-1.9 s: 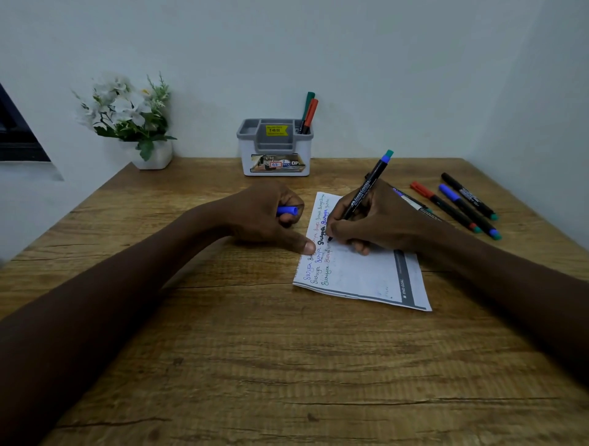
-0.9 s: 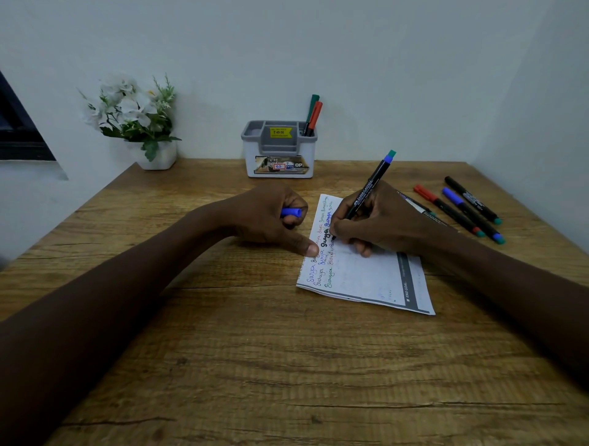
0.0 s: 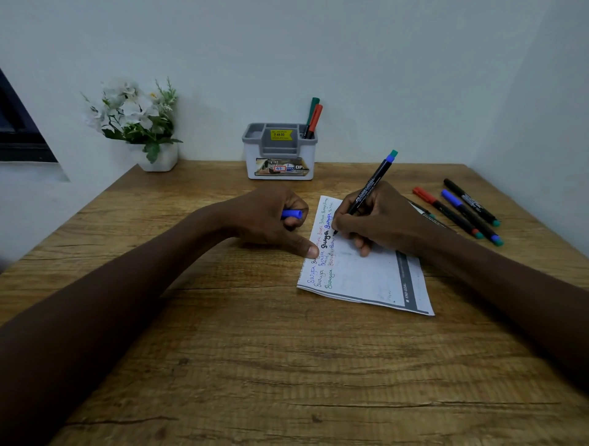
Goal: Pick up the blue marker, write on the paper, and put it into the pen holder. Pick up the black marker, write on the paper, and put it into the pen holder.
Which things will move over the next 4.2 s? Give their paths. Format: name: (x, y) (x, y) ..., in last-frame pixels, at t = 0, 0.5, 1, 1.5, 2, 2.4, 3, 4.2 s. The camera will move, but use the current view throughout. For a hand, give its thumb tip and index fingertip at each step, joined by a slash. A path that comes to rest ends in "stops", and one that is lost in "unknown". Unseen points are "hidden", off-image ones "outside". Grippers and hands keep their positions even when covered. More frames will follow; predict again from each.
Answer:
blue marker with teal end: (367, 190) (374, 184) (367, 184) (336, 197) (329, 192) (349, 111) (311, 115) (314, 120)
left hand: (313, 248)/(291, 227) (316, 251)/(298, 235) (311, 207)/(318, 200) (311, 211)/(319, 199) (314, 201)/(313, 181) (303, 198)/(301, 181) (311, 214)/(310, 200) (321, 227)/(322, 211)
right hand: (336, 221)/(340, 226) (338, 211)/(340, 213) (358, 179)/(338, 192) (342, 196)/(341, 201) (329, 197)/(317, 197) (349, 128)/(370, 77) (312, 127)/(320, 87) (394, 189)/(399, 192)

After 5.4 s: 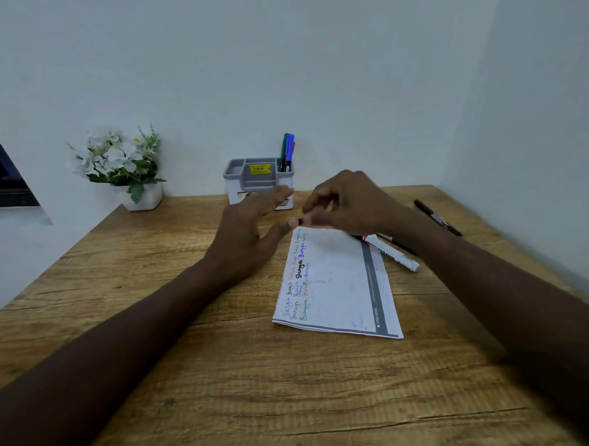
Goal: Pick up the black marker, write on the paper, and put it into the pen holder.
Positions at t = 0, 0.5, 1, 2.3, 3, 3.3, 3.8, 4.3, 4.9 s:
black marker with teal end: (318, 221) (323, 213) (342, 215) (324, 216) (324, 215) (324, 214) (324, 214) (327, 210) (327, 207)
left hand: (292, 218)/(293, 200) (294, 208)/(293, 235) (297, 250)/(275, 251) (281, 280)/(259, 256) (282, 280)/(260, 255) (281, 279)/(259, 256) (281, 280)/(259, 256) (282, 277)/(259, 256) (281, 226)/(281, 222)
right hand: (305, 216)/(309, 212) (293, 193)/(296, 235) (314, 215)/(309, 225) (308, 247)/(311, 252) (308, 244)/(312, 249) (308, 243)/(311, 248) (307, 241)/(312, 248) (309, 236)/(312, 242) (321, 199)/(309, 211)

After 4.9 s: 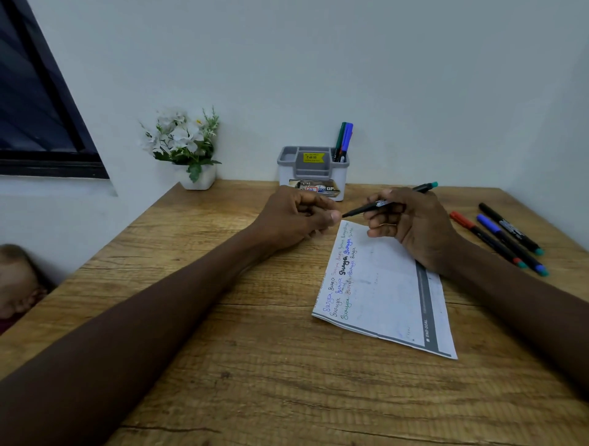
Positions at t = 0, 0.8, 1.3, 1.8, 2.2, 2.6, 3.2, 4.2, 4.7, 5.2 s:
black marker with teal end: (388, 201) (358, 214) (352, 204) (346, 120) (334, 114) (327, 135) (331, 140) stops
black marker with teal end: (511, 229) (511, 229) (511, 229) (511, 229) (511, 229) (511, 229) (511, 229) (511, 229) (504, 225) (426, 202)
left hand: (335, 217)/(335, 213) (339, 216)/(333, 212) (338, 214)/(328, 189) (341, 241)/(340, 227) (341, 240)/(341, 230) (340, 241)/(341, 230) (339, 239)/(340, 229) (337, 236)/(340, 227) (337, 236)/(341, 227) (350, 212)/(351, 192)
right hand: (380, 193)/(367, 205) (355, 220)/(354, 220) (358, 207)/(348, 199) (345, 126)/(365, 81) (338, 119)/(343, 81) (328, 136)/(333, 106) (383, 171)/(385, 171) (495, 223)/(530, 225) (493, 221)/(517, 228) (427, 202)/(424, 199)

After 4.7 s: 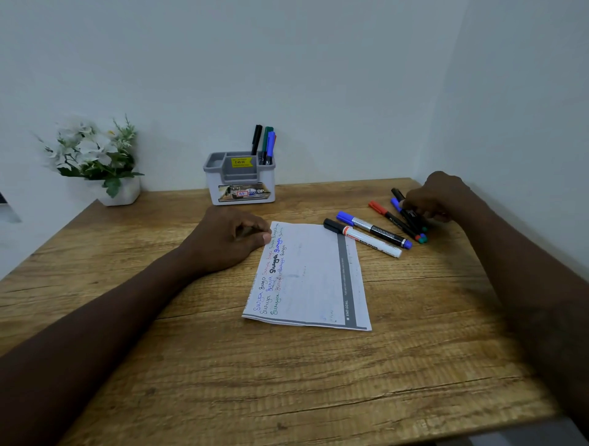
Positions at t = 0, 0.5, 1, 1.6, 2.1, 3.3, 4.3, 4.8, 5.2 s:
black marker with teal end: (410, 209) (339, 195) (291, 202) (315, 202) (300, 198) (300, 198) (301, 194) (307, 186) (298, 192)
left hand: (267, 235)/(271, 226) (273, 211)/(274, 192) (272, 204)/(272, 229) (270, 240)/(265, 238) (273, 246)/(274, 232) (270, 246)/(273, 232) (271, 247)/(273, 233) (258, 208)/(266, 223) (256, 218)/(258, 214)
right hand: (402, 206)/(420, 210) (343, 195)/(341, 192) (263, 184)/(278, 232) (293, 217)/(290, 218) (287, 222)/(292, 230) (286, 221)/(290, 229) (289, 218)/(291, 227) (286, 208)/(292, 204) (294, 189)/(282, 199)

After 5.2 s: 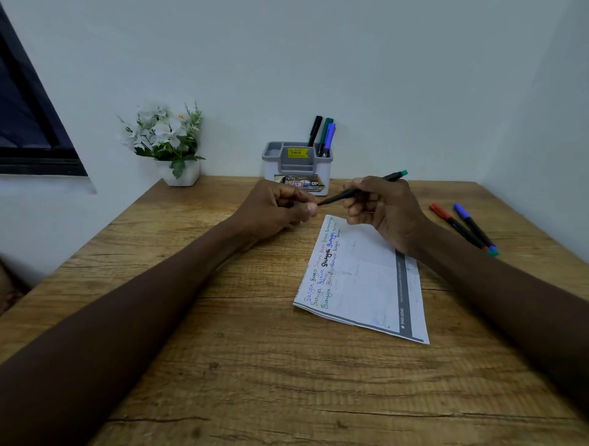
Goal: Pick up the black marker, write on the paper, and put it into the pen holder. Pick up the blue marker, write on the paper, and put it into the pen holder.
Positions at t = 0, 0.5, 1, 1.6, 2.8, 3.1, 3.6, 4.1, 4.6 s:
black marker with teal end: (363, 188) (360, 190) (353, 192) (339, 214) (320, 109) (319, 109) (312, 134) stops
left hand: (313, 211)/(314, 206) (309, 202)/(314, 205) (311, 212)/(313, 211) (319, 214)/(324, 203) (305, 205)/(305, 199) (307, 209)/(308, 203) (311, 215)/(311, 208) (323, 233)/(323, 224) (324, 235)/(325, 224)
right hand: (355, 184)/(342, 193) (361, 189)/(356, 191) (354, 187)/(353, 190) (332, 217)/(335, 224) (321, 115)/(335, 73) (319, 113)/(332, 76) (323, 124)/(321, 124) (378, 177)/(379, 176) (455, 212)/(471, 215)

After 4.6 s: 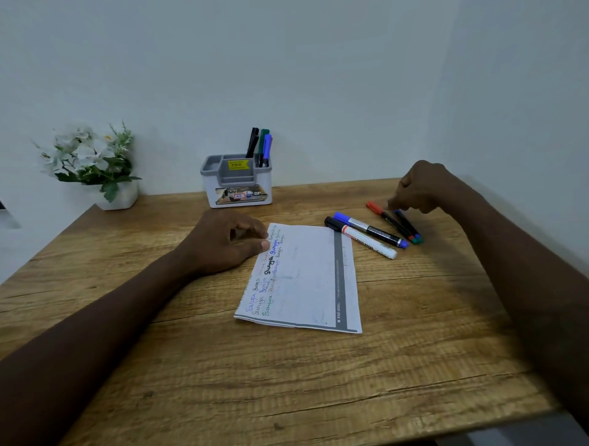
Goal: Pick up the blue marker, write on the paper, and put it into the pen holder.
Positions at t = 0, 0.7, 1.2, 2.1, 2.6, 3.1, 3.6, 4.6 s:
blue marker with teal end: (408, 225) (403, 209) (288, 215) (315, 198) (305, 194) (304, 195) (305, 194) (309, 190)
left hand: (267, 243)/(268, 232) (268, 242)/(269, 231) (272, 218)/(277, 216) (277, 242)/(274, 229) (275, 244)/(274, 229) stops
right hand: (386, 208)/(401, 208) (393, 204)/(398, 202) (282, 209)/(284, 207) (289, 203)/(288, 206) (291, 218)/(294, 226) (289, 219)/(295, 226) (291, 217)/(295, 224) (294, 211)/(297, 219)

